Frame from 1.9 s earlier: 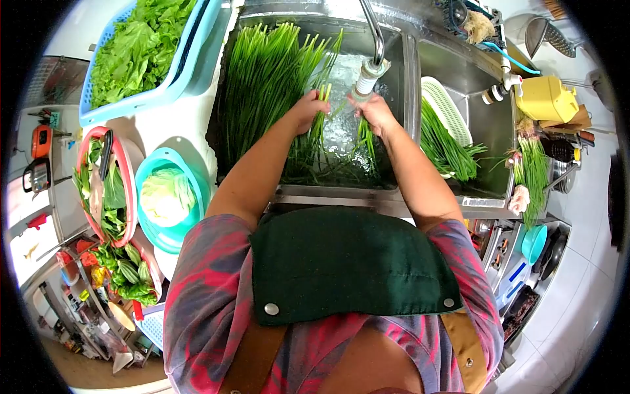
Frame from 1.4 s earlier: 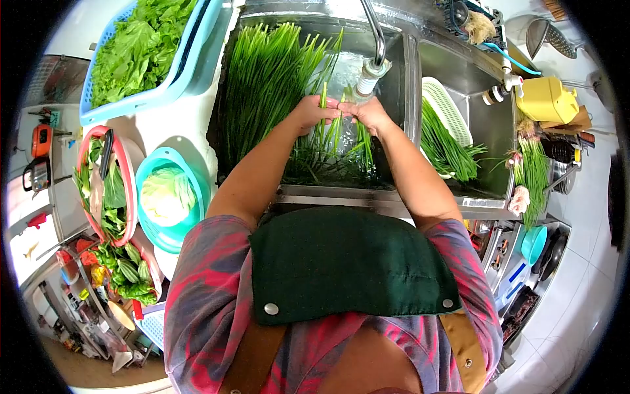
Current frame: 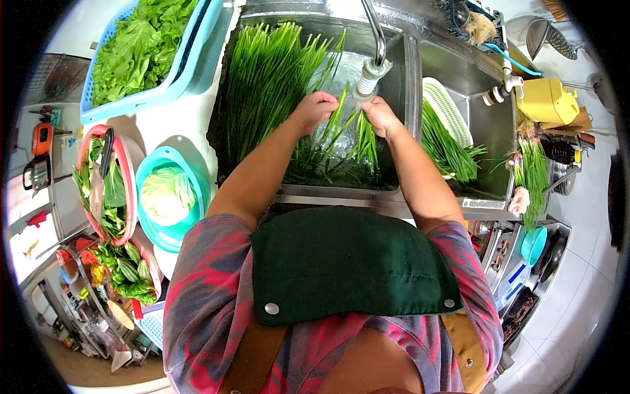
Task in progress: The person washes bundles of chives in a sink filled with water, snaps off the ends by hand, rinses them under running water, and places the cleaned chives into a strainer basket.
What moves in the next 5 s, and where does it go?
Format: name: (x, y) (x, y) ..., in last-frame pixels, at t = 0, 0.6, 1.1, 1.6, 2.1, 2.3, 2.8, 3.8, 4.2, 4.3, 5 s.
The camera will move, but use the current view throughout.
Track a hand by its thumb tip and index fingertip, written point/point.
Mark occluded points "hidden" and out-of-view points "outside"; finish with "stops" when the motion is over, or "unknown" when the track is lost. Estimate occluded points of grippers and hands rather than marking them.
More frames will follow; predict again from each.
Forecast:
bunch of chives: (365, 136) (362, 134) (362, 134) (359, 137) (390, 144) (414, 154) (354, 140) (381, 128) (364, 136) (362, 135) (358, 135)
large pile of chives: (266, 89) (266, 89) (266, 89) (266, 89) (262, 80) (253, 73) (257, 87) stops
few chive stalks: (329, 132) (315, 132) (334, 134) hidden hidden hidden hidden hidden hidden hidden hidden
left hand: (336, 106)/(336, 100) (333, 113)/(336, 109) (336, 109)/(338, 106) (338, 120)/(338, 113) (343, 62)/(324, 45) (298, 61)/(291, 57) (343, 102)/(344, 102) (304, 56)/(304, 58) (342, 104)/(341, 103) (338, 107)/(338, 106) (334, 93)/(336, 93)
right hand: (351, 102)/(349, 97) (346, 109)/(345, 106) (347, 111)/(346, 105) (345, 118)/(341, 110) (405, 115)/(400, 114) (438, 122)/(435, 121) (349, 99)/(349, 97) (379, 84)/(381, 80) (349, 101)/(350, 96) (345, 103)/(346, 98) (347, 100)/(345, 97)

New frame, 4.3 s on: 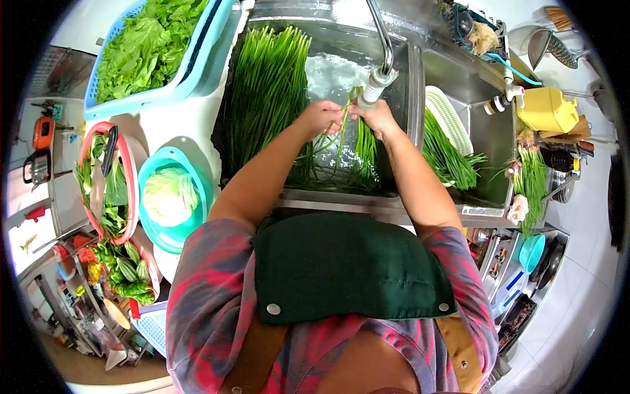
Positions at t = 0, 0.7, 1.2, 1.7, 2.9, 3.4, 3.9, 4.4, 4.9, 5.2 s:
bunch of chives: (365, 142) (362, 142) (361, 136) (419, 161) (358, 142) (360, 140) (361, 142) (356, 141) stops
few chive stalks: hidden hidden hidden hidden (329, 129) (316, 122) (321, 135) (332, 136) hidden hidden
left hand: (343, 114)/(342, 113) (339, 100)/(341, 99) (341, 96)/(342, 94) (299, 92)/(285, 72) (346, 110)/(344, 107) (334, 99)/(327, 105) (339, 108)/(341, 110) (336, 115)/(337, 118) (337, 114)/(338, 116) (342, 117)/(342, 117)
right hand: (350, 110)/(351, 105) (352, 107)/(350, 104) (367, 101)/(359, 98) (453, 117)/(447, 111) (350, 101)/(352, 101) (351, 99)/(352, 99) (350, 104)/(348, 103) (344, 108)/(346, 105) (347, 115)/(347, 105) (347, 113)/(349, 103)

